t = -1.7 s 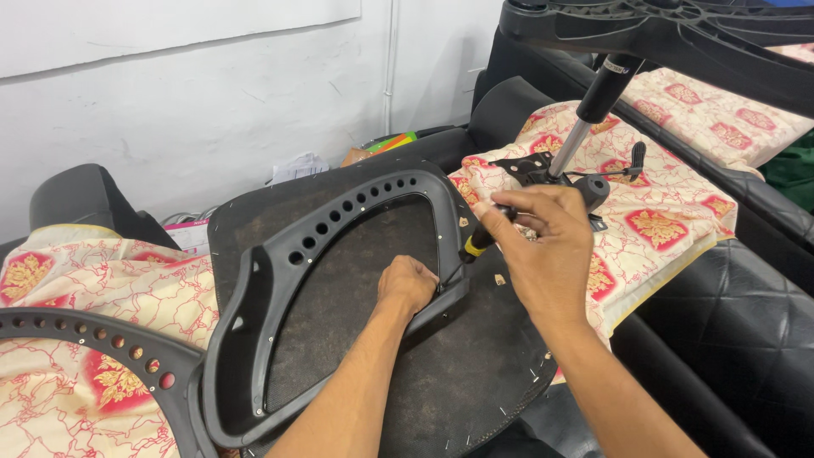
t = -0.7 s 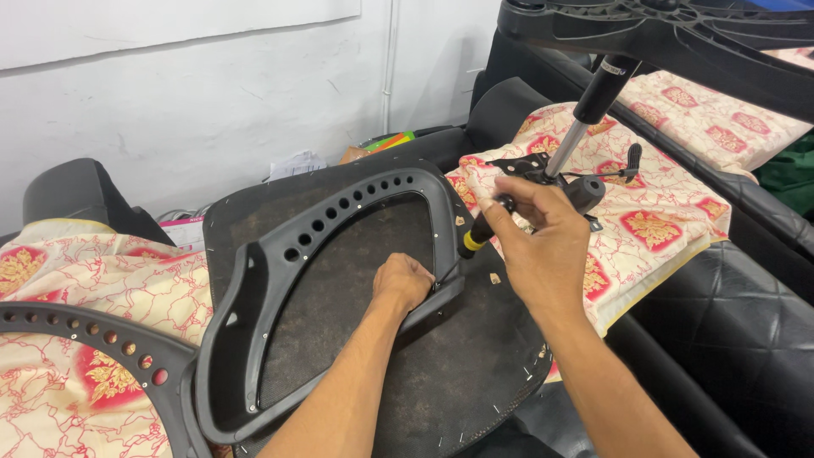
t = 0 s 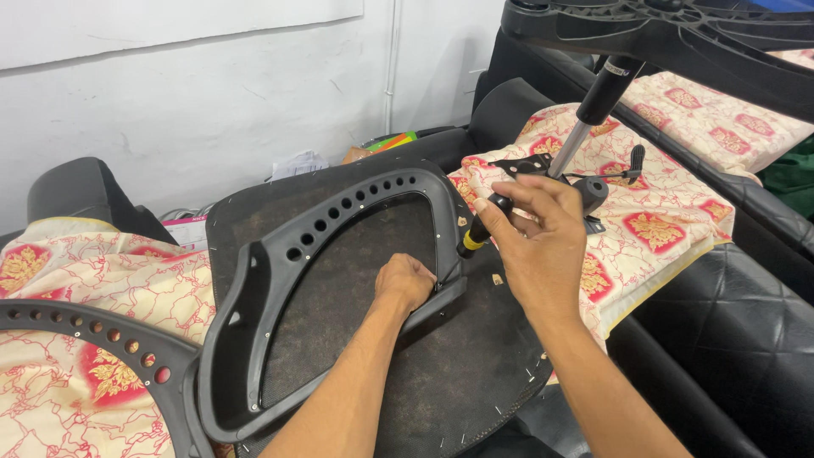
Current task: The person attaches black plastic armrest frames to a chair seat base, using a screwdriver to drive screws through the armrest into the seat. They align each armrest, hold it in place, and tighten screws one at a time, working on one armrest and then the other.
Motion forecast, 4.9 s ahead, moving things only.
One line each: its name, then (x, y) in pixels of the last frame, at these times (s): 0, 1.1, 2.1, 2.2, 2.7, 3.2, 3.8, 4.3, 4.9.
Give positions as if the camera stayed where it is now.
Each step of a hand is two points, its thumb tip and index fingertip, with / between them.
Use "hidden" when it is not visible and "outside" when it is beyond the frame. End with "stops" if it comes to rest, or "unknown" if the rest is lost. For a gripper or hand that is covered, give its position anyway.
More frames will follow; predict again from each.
right hand: (486, 205)/(497, 184) (490, 209)/(501, 188) (489, 216)/(500, 191) (496, 211)/(500, 183) (493, 218)/(506, 192) (493, 214)/(506, 188) (499, 220)/(501, 191) (488, 215)/(498, 191) (489, 213)/(497, 188)

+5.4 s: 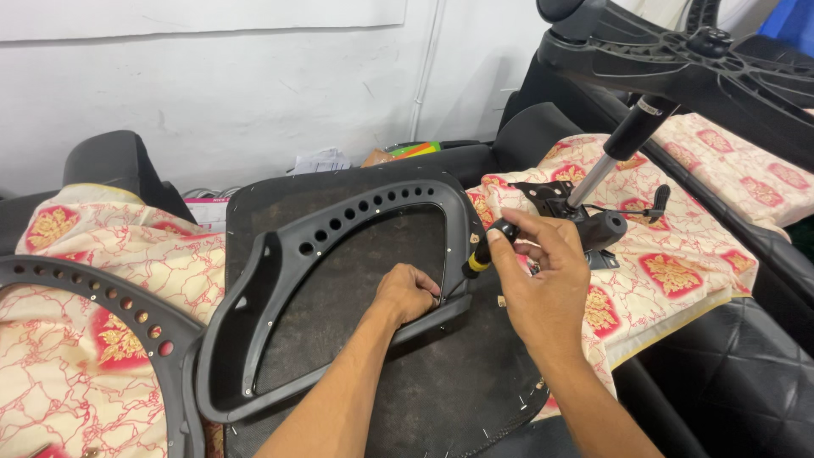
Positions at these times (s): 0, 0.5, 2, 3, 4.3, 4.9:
left hand: (434, 305)/(439, 294) (438, 300)/(438, 296) (434, 301)/(438, 299) (456, 264)/(447, 290) (455, 276)/(449, 285) (441, 295)/(451, 290)

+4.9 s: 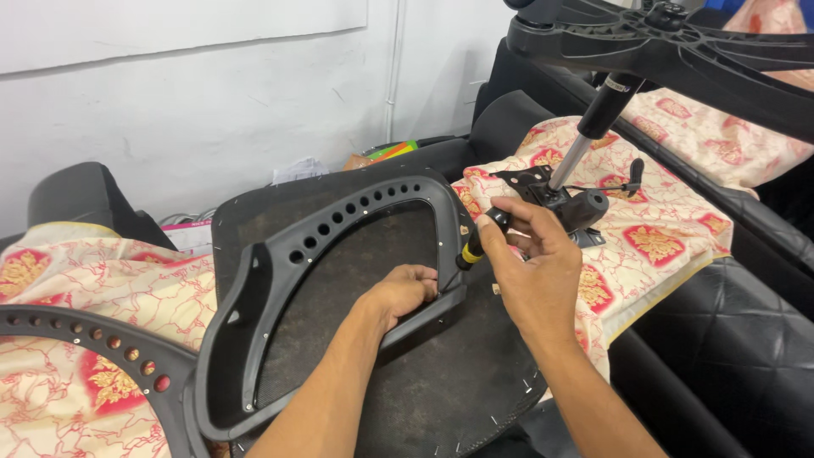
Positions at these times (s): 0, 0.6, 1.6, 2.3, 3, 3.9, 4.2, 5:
right hand: (487, 224)/(495, 201) (499, 220)/(495, 196) (498, 222)/(510, 193) (485, 228)/(487, 199) (490, 231)/(504, 190) (486, 238)/(508, 189) (490, 235)/(504, 195) (501, 238)/(515, 200)

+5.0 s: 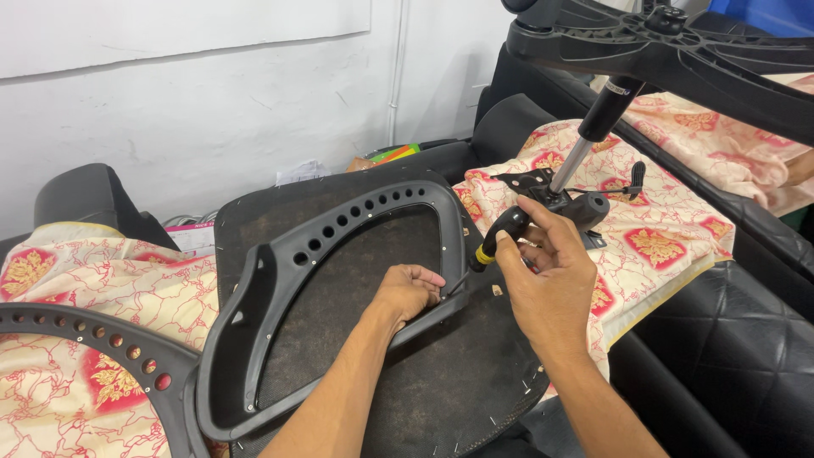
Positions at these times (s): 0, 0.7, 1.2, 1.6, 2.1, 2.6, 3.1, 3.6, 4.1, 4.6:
black and yellow screwdriver: (485, 254) (483, 257) (484, 256) (490, 253) (485, 260) (500, 258) stops
left hand: (436, 299)/(442, 283) (438, 301)/(442, 285) (437, 300)/(442, 285) (435, 299)/(442, 284) (437, 300)/(443, 284) (440, 302)/(446, 287) (446, 301)/(442, 298) stops
right hand: (501, 236)/(516, 199) (500, 240)/(514, 203) (500, 236)/(521, 204) (510, 232)/(532, 194) (494, 234)/(511, 205) (512, 235)/(538, 206) (515, 239)/(538, 212) (511, 239)/(534, 212) (509, 237)/(530, 213) (517, 238)/(540, 215)

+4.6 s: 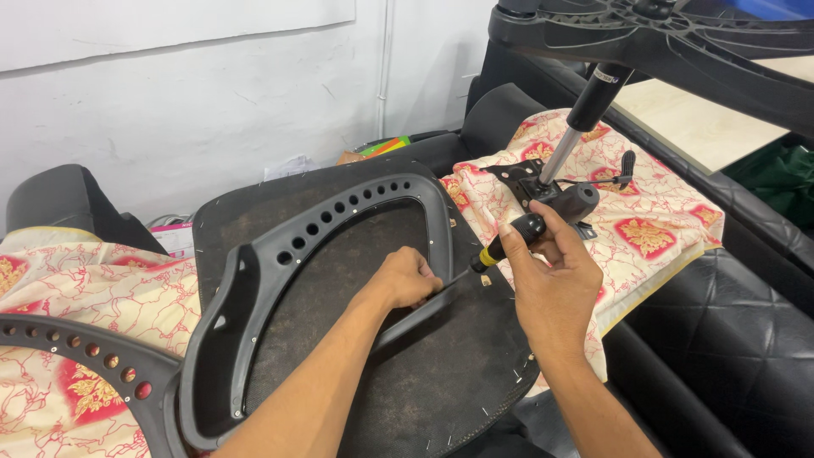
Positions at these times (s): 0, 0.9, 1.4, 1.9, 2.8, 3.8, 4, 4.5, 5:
black and yellow screwdriver: (487, 257) (487, 258) (495, 256) (482, 253) (498, 258) (520, 259) (518, 265) (502, 262) (493, 260)
black plastic armrest frame with holes: (305, 235) (309, 234) (313, 234) (312, 235) (312, 234) (330, 254) stops
left hand: (436, 285)/(428, 289) (428, 294)/(427, 296) (429, 295)/(428, 291) (422, 292)/(425, 285) (437, 261)/(422, 258) (461, 314)/(449, 308) (460, 318)/(453, 311) (458, 308)/(454, 302) (453, 304)/(452, 294)
right hand: (505, 230)/(527, 206) (503, 235)/(526, 210) (515, 231)/(540, 206) (510, 229)/(532, 205) (524, 232)/(547, 209) (537, 232)/(562, 199) (533, 238)/(556, 204) (517, 237)/(539, 204) (501, 233)/(522, 201)

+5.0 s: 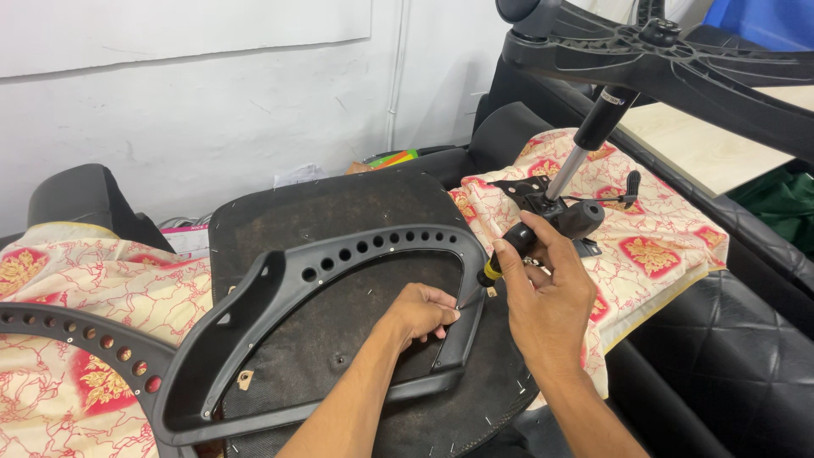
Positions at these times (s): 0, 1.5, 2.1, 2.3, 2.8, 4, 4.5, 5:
black and yellow screwdriver: (493, 270) (478, 280) (476, 282) (477, 272) (470, 268) (485, 277) stops
right hand: (501, 243)/(523, 214) (480, 265)/(479, 233) (470, 259)/(479, 226) (467, 270)/(469, 236) (452, 272)/(466, 246) (498, 244)/(506, 222) (501, 245)/(501, 217) (496, 248)/(504, 223)

